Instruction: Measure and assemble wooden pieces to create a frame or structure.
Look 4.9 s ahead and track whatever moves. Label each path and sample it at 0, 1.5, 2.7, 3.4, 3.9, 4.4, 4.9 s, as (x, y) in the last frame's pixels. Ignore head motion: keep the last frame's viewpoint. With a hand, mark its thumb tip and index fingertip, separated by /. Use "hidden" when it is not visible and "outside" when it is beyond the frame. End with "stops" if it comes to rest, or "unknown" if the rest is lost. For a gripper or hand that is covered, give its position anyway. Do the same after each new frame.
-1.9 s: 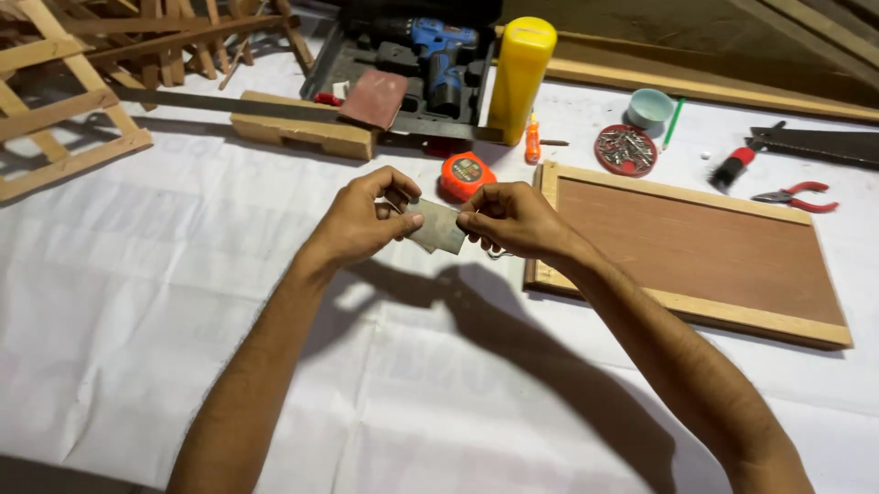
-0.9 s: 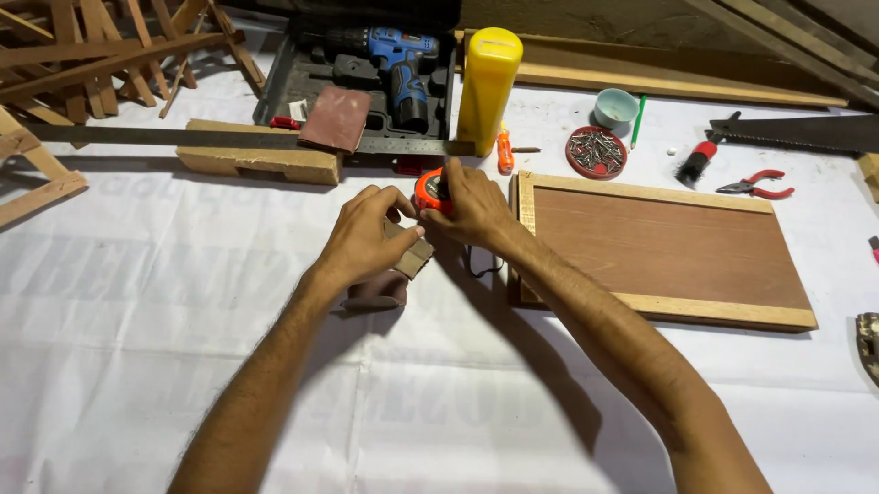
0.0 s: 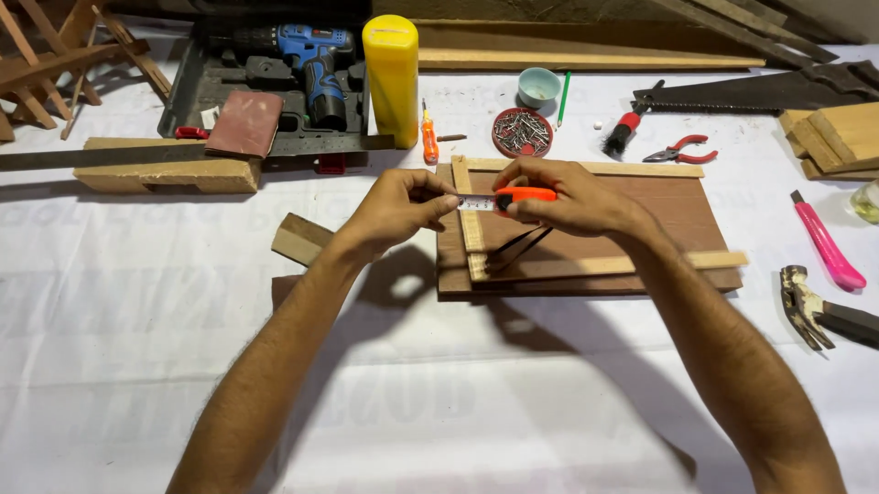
orange tape measure: (525, 200) (358, 232) (258, 307) stops
three-sided light wood frame: (577, 217) (577, 217) (609, 227) (624, 213) (619, 206) (622, 207) (591, 207)
left hand: (456, 201)/(456, 200) (335, 215)/(334, 212) (512, 237)/(489, 220) (531, 207)/(492, 200) (517, 211)/(489, 207) (513, 202)/(491, 204) (473, 210)/(448, 212)
right hand: (512, 209)/(501, 189) (331, 267)/(344, 214) (576, 263)/(586, 236) (658, 221)/(661, 212) (720, 198)/(736, 182) (716, 184)/(725, 170) (705, 185)/(700, 171)

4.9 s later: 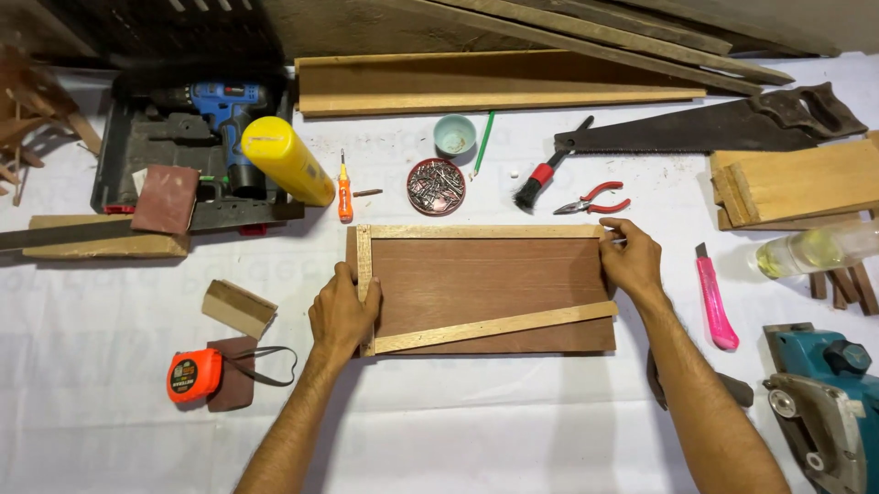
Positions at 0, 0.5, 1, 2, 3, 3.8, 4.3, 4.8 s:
orange tape measure: (194, 375) (194, 375) (194, 375) (194, 375) (194, 375) (201, 356) (132, 401) (378, 288)
three-sided light wood frame: (474, 281) (463, 283) (460, 286) (454, 304) (452, 300) (457, 292) stops
left hand: (374, 282)/(354, 282) (364, 282)/(346, 277) (363, 281)/(344, 272) (365, 268)/(346, 255) (362, 271)/(343, 261) (228, 375)/(181, 331) (195, 393)/(116, 361) (398, 292)/(361, 245)
right hand: (603, 241)/(604, 223) (588, 234)/(596, 224) (587, 236)/(595, 224) (474, 347)/(470, 326) (474, 347)/(465, 324) (241, 383)/(209, 342) (152, 402)/(135, 332) (373, 307)/(386, 250)

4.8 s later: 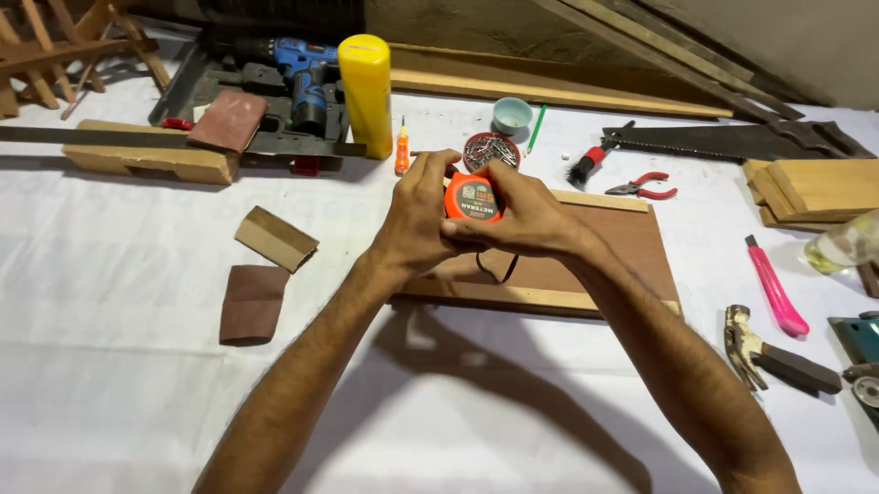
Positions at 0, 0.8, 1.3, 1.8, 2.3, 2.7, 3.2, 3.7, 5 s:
orange tape measure: (472, 200) (508, 213) (496, 199) (539, 194) (544, 199) (543, 202) (548, 198) (400, 191) (339, 237)
left hand: (484, 220)/(458, 157) (497, 243)/(487, 189) (470, 206)/(470, 180) (428, 188)/(420, 188) (430, 191)/(423, 191) (430, 194)/(423, 193) (430, 189)/(424, 185) (369, 184)/(375, 176) (417, 166)/(403, 121)
right hand: (456, 231)/(468, 184) (499, 238)/(497, 201) (477, 254)/(480, 168) (525, 206)/(520, 180) (531, 210)/(530, 192) (532, 214)/(531, 196) (533, 215)/(533, 182) (379, 229)/(384, 166) (467, 223)/(487, 173)

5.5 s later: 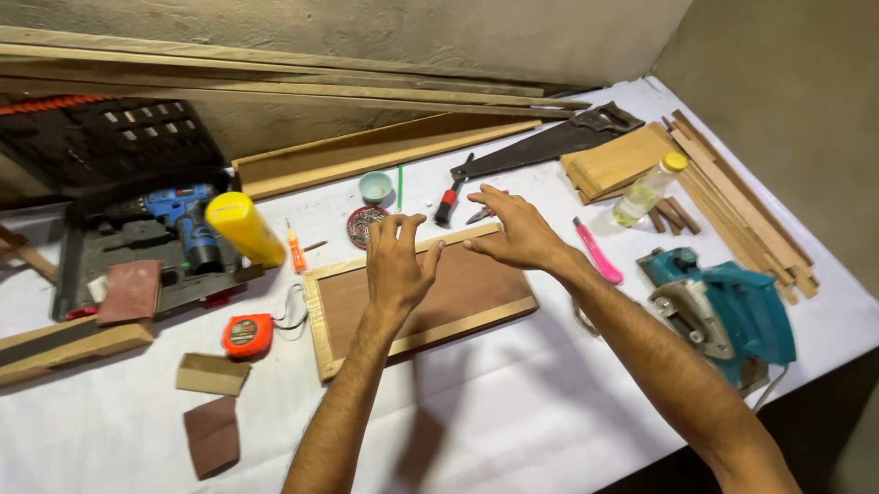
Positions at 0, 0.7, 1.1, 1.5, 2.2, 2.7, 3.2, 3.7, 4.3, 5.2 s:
short light wooden strip: hidden hidden hidden hidden hidden hidden (714, 196) (720, 199) (784, 133) (692, 125)
bunch of long wooden slats: (742, 203) (742, 203) (742, 203) (742, 203) (721, 211) (731, 202) (716, 222) (711, 213) stops
left hand: (440, 245)/(421, 218) (677, 215)/(664, 192) (705, 194)/(694, 174) (754, 195)/(737, 181) (725, 231)/(696, 216) (731, 215)/(716, 187) (721, 237)/(719, 208) (731, 238)/(715, 199) (790, 145)/(767, 150) (630, 120)/(627, 113)
right hand: (468, 249)/(470, 198) (725, 220)/(730, 177) (750, 202)/(744, 175) (778, 194)/(772, 187) (736, 234)/(740, 209) (753, 219)/(738, 203) (742, 219)/(739, 215) (728, 235)/(729, 226) (802, 175)/(797, 182) (725, 145)/(713, 148)

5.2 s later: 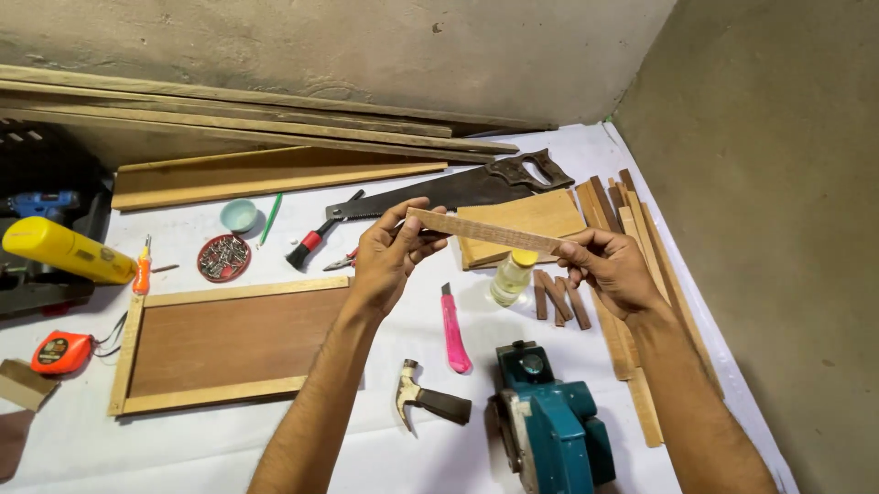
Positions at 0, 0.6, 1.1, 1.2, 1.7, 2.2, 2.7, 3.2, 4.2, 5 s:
orange tape measure: (62, 353) (62, 353) (62, 353) (62, 353) (62, 353) (62, 353) (52, 350) (1, 353) (297, 323) (324, 315)
short light wooden strip: (488, 232) (430, 261) (307, 308) (266, 315) (220, 325) (219, 336) (239, 338) stops
left hand: (412, 215)/(427, 201) (342, 245)/(367, 240) (189, 320)/(207, 306) (154, 329)/(169, 317) (147, 334)/(152, 330) (115, 332)/(110, 319) (9, 362)/(8, 339) outside (196, 341)/(192, 340) (203, 339)/(201, 338)
right hand: (569, 249)/(560, 248) (513, 276)/(512, 278) (397, 297)/(393, 289) (353, 301)/(349, 294) (268, 311)/(273, 311) (231, 308)/(253, 289) (18, 371)/(25, 326) outside (281, 337)/(282, 320) (324, 319)/(333, 308)

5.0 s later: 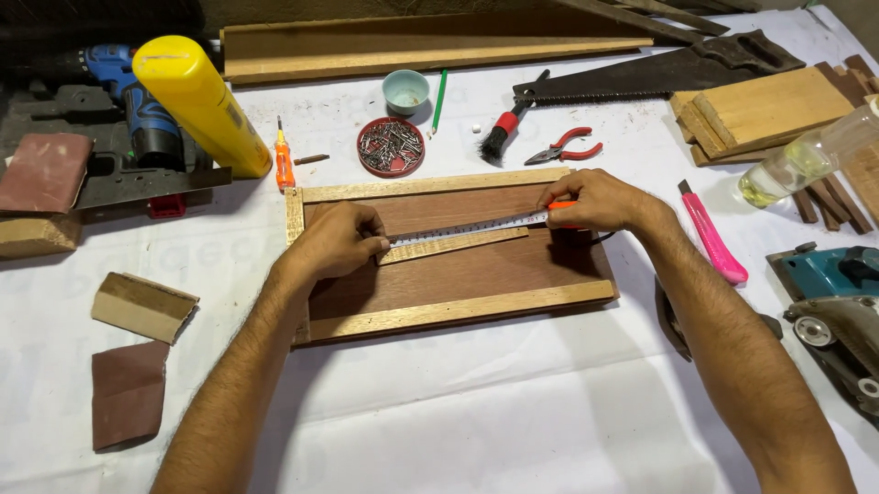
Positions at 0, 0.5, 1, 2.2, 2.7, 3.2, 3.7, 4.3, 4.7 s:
orange tape measure: (564, 211) (564, 210) (560, 218) (142, 321) (132, 357) (140, 368) stops
short light wooden strip: (453, 244) (453, 244) (453, 244) (453, 244) (453, 244) (453, 244) (415, 239) (470, 228) (580, 240)
left hand: (387, 243)/(378, 243) (388, 241)/(379, 239) (382, 250)/(370, 247) (109, 280)/(142, 258) (144, 338)/(139, 328) (248, 268)/(239, 258) (319, 246)/(306, 239) (382, 228)/(365, 207) (497, 235)/(484, 211)
right hand: (549, 222)/(545, 212) (549, 220)/(545, 208) (547, 225)/(546, 214) (153, 373)/(154, 259) (143, 381)/(160, 316) (305, 265)/(323, 228) (421, 241)/(419, 229) (460, 212)/(465, 211) (579, 222)/(574, 222)

